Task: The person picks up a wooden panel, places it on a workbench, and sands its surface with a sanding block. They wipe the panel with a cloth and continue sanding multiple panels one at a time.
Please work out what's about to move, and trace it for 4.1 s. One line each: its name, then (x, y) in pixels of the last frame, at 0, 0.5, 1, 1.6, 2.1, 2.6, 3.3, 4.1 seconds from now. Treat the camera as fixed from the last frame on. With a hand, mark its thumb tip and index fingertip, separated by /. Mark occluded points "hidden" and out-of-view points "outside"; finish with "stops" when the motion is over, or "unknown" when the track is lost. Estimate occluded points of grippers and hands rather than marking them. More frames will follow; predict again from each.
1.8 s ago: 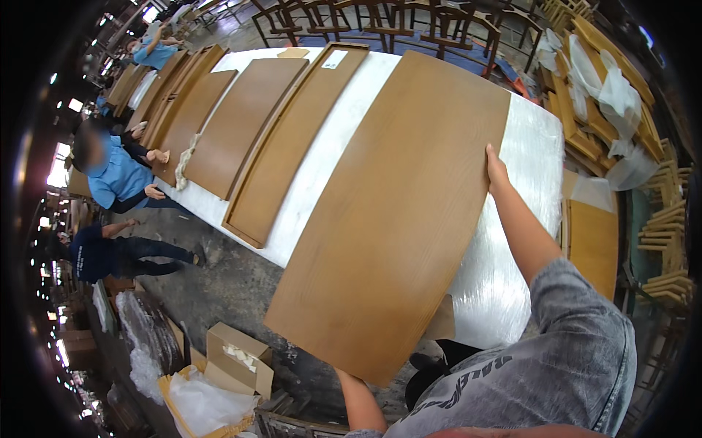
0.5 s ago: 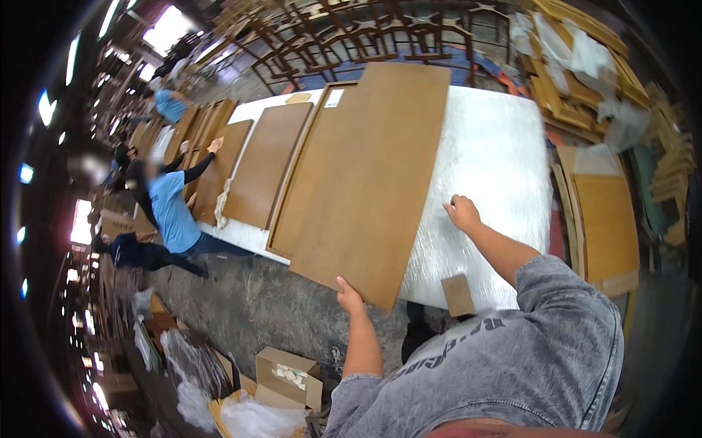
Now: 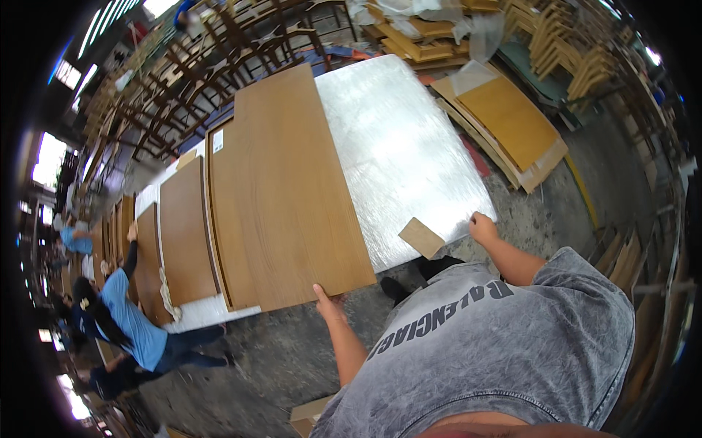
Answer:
small tan sanding block: (421, 238) (419, 237) (440, 231) (407, 197) (398, 199) hidden hidden hidden
left hand: (312, 280)/(328, 279) (314, 279)/(330, 281) (328, 283)/(353, 282) (414, 378)/(419, 373) (340, 412)/(342, 410) (307, 422)/(310, 421) outside (197, 436)/(199, 435)
right hand: (469, 223)/(471, 221) (426, 244)/(439, 232) (441, 230)/(440, 233) (407, 198)/(409, 204) (374, 252)/(383, 249) (286, 326)/(290, 323) (208, 413)/(211, 412) (161, 379)/(162, 379)

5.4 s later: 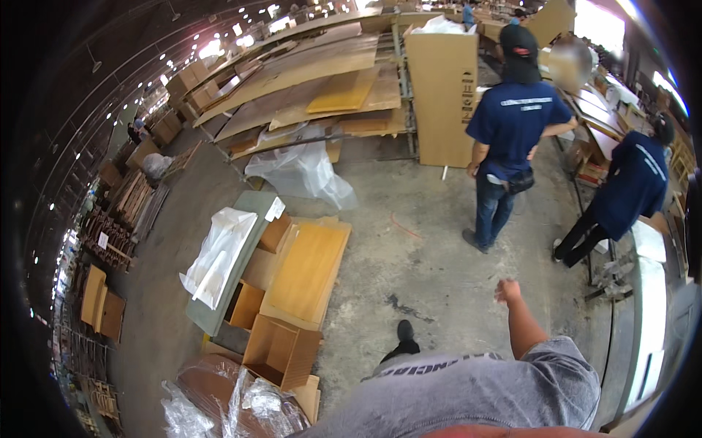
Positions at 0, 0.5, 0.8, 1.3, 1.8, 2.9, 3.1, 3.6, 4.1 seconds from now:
left hand: (345, 394)/(345, 398) (355, 197)/(358, 202) (343, 194)/(341, 198) (309, 203)/(313, 207) (284, 180)/(289, 183) (285, 180)/(288, 182) (290, 176)/(294, 177) (271, 178)/(276, 181) (296, 179)/(301, 183)
right hand: (497, 280)/(495, 286) (466, 268)/(469, 269) (429, 201)/(430, 202) (267, 98)/(268, 105) (231, 85)/(236, 93) (224, 100)/(221, 94) (228, 99)/(225, 93) (250, 83)/(250, 75) (248, 80)/(248, 74)

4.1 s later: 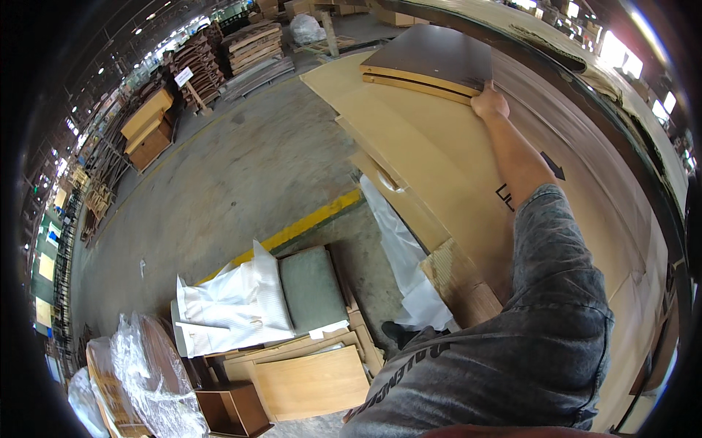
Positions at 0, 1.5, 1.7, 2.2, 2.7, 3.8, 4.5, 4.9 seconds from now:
pair of wooden panels with drilled holes: (430, 59) (450, 241) (429, 282) (364, 276) (285, 368) hidden hidden hidden
left hand: (348, 395)/(351, 394) (326, 262)/(330, 239) (269, 301)/(276, 268) (266, 312)/(277, 300) (256, 383)/(265, 371) unknown
right hand: (469, 94)/(480, 77) (514, 290)/(505, 270) (504, 250)/(483, 239) (470, 222)/(471, 207) (366, 214)/(365, 201) unknown

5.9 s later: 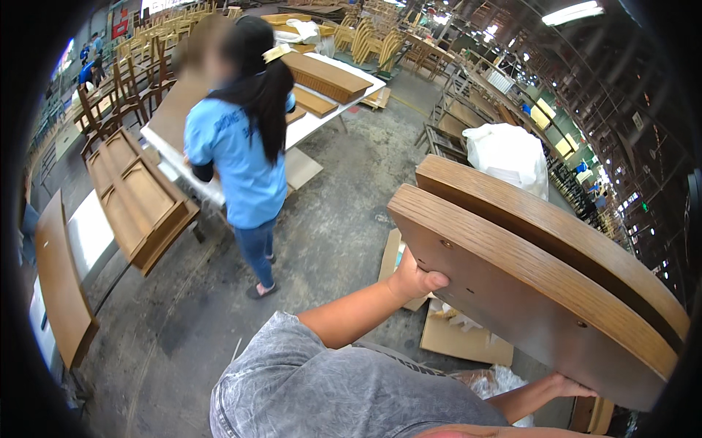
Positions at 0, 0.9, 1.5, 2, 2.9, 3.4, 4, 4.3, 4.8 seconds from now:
pair of wooden panels with drilled holes: (537, 290) (469, 92) (453, 66) (418, 50) (353, 76) (342, 78) (339, 74) stops
left hand: (445, 282)/(449, 220) (437, 81)/(438, 77) (411, 53)/(416, 56) (377, 51)/(378, 52) (376, 90)/(374, 98) (369, 86)/(366, 95) (359, 84)/(357, 94) (361, 77)/(359, 81) (358, 74)/(352, 72)

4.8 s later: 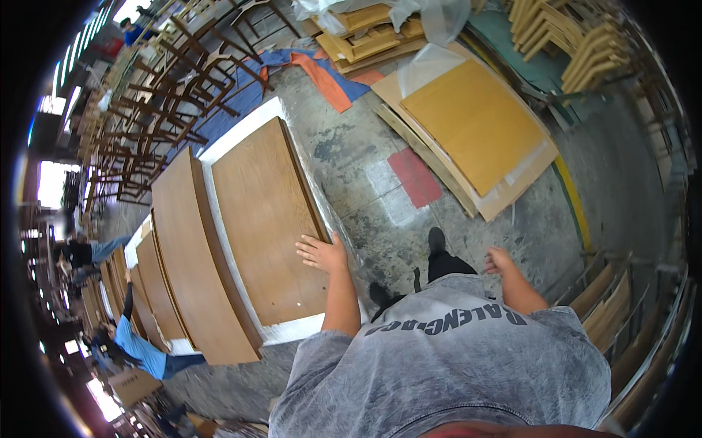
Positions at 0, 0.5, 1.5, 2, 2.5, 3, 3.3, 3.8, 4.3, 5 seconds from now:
narrow rimmed wooden panel with white label: (171, 275) (171, 275) (171, 275) (171, 275) (171, 275) (171, 275) (171, 275) (171, 275) (171, 275) (180, 259)
left hand: (326, 231)/(297, 234) (277, 242)/(265, 260) (257, 115)/(243, 129) (255, 108)/(244, 128) (222, 135)/(226, 156) (243, 101)/(255, 105) (262, 82)/(265, 86) (218, 163)/(225, 160) (178, 192)/(180, 203) (176, 189)/(181, 199)
right hand: (485, 243)/(483, 253) (494, 154)/(492, 166) outside outside (142, 19)/(144, 15) (121, 82)/(124, 82) (194, 140)/(197, 138) (185, 157)/(188, 158) (155, 200)/(152, 202) (160, 215)/(160, 216)

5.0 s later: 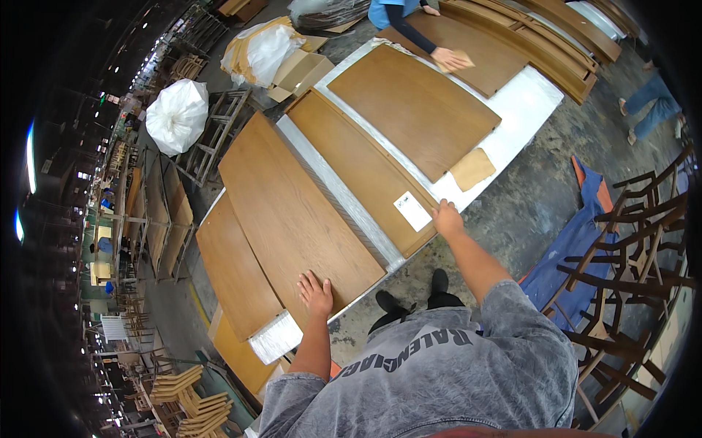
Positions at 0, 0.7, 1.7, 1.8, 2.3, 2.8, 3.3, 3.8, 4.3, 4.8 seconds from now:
large long wooden panel: (294, 217) (294, 217) (293, 224) (293, 218) (292, 222) (300, 220) (305, 220) (303, 216) (305, 212) (305, 205)
left hand: (329, 276)/(306, 266) (328, 276)/(305, 266) (284, 276)/(283, 277) (285, 274)/(284, 275) (278, 275)/(282, 275) (291, 270)/(296, 276) (295, 266)/(304, 272) (296, 268)/(301, 272) (302, 279)/(316, 284) (315, 285)/(328, 282)
right hand: (432, 209)/(441, 205) (441, 209)/(449, 205) (351, 233)/(372, 235) (359, 233)/(374, 238) (367, 256)/(377, 267) (381, 248)/(395, 250) (392, 241)/(401, 249) (394, 249)/(401, 250) (396, 235)/(415, 237) (395, 223)/(416, 223)

